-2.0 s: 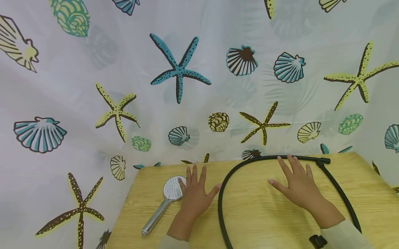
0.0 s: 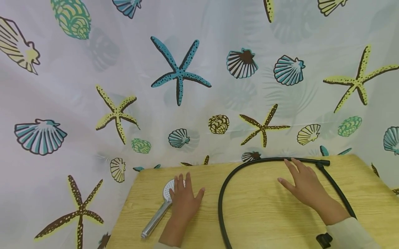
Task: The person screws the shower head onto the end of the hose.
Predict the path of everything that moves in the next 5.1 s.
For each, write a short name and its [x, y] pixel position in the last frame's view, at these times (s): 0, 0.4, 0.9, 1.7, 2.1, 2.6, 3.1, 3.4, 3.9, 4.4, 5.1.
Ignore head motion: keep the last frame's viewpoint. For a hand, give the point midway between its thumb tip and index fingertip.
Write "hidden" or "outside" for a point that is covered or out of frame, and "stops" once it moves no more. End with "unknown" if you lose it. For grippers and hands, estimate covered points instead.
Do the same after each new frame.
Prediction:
left hand: [186, 175] [183, 176] [182, 176] [179, 178] [178, 178] [176, 178] [174, 180] [173, 181] [171, 183] [169, 186] [166, 191]
right hand: [263, 164] [266, 165] [268, 164] [270, 164] [271, 163] [271, 163] [273, 162] [273, 162] [276, 164] [275, 163] [279, 164]

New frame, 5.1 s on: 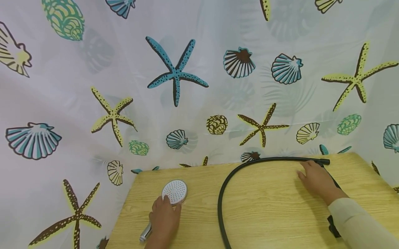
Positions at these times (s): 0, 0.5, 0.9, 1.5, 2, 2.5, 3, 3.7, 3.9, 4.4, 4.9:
left hand: [165, 193] [162, 196] [162, 197] [161, 199] [160, 202] stops

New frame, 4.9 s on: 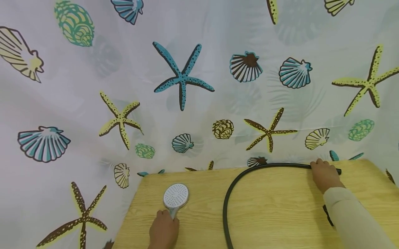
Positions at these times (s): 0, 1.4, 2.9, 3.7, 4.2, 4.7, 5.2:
right hand: [291, 166] [292, 165] [296, 161] [299, 162] [303, 161] [302, 165] [304, 166]

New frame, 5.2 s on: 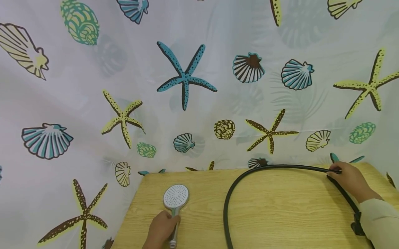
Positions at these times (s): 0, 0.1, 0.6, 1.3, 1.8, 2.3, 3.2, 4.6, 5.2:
left hand: [168, 210] [168, 210] [169, 209] [169, 208] [169, 208] [170, 208] [170, 208] [173, 208] [175, 205]
right hand: [304, 168] [305, 167] [306, 163] [306, 161] [309, 161] [312, 161] [310, 157] [301, 156] [300, 157]

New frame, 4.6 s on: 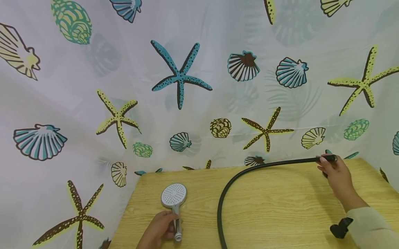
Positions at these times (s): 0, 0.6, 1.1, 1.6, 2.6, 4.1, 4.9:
chrome shower head: [176, 209] [177, 207] [178, 201] [176, 198] [184, 193] [191, 192] [195, 190]
black shower hose: [231, 182] [230, 182] [230, 182] [230, 182] [228, 183] [223, 178] [223, 176]
left hand: [171, 207] [172, 204] [173, 199] [172, 196] [179, 192] [187, 190] [191, 188]
right hand: [297, 153] [295, 154] [293, 155] [289, 156] [285, 166] [275, 175] [268, 181]

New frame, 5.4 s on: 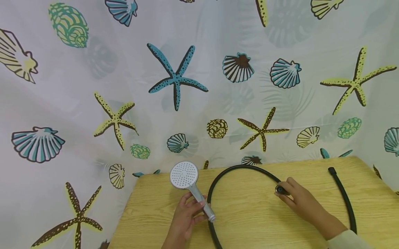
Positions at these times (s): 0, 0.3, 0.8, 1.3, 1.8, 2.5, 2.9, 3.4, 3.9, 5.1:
chrome shower head: [193, 190] [193, 188] [194, 187] [194, 186] [195, 184] [197, 185] stops
left hand: [190, 188] [190, 187] [191, 186] [192, 185] [194, 184] [196, 183] [197, 183] [198, 182] [199, 182] [203, 181]
right hand: [259, 186] [255, 189] [250, 194] [243, 190] [238, 191] [235, 192] [235, 192] [234, 201] [231, 201] [228, 199]

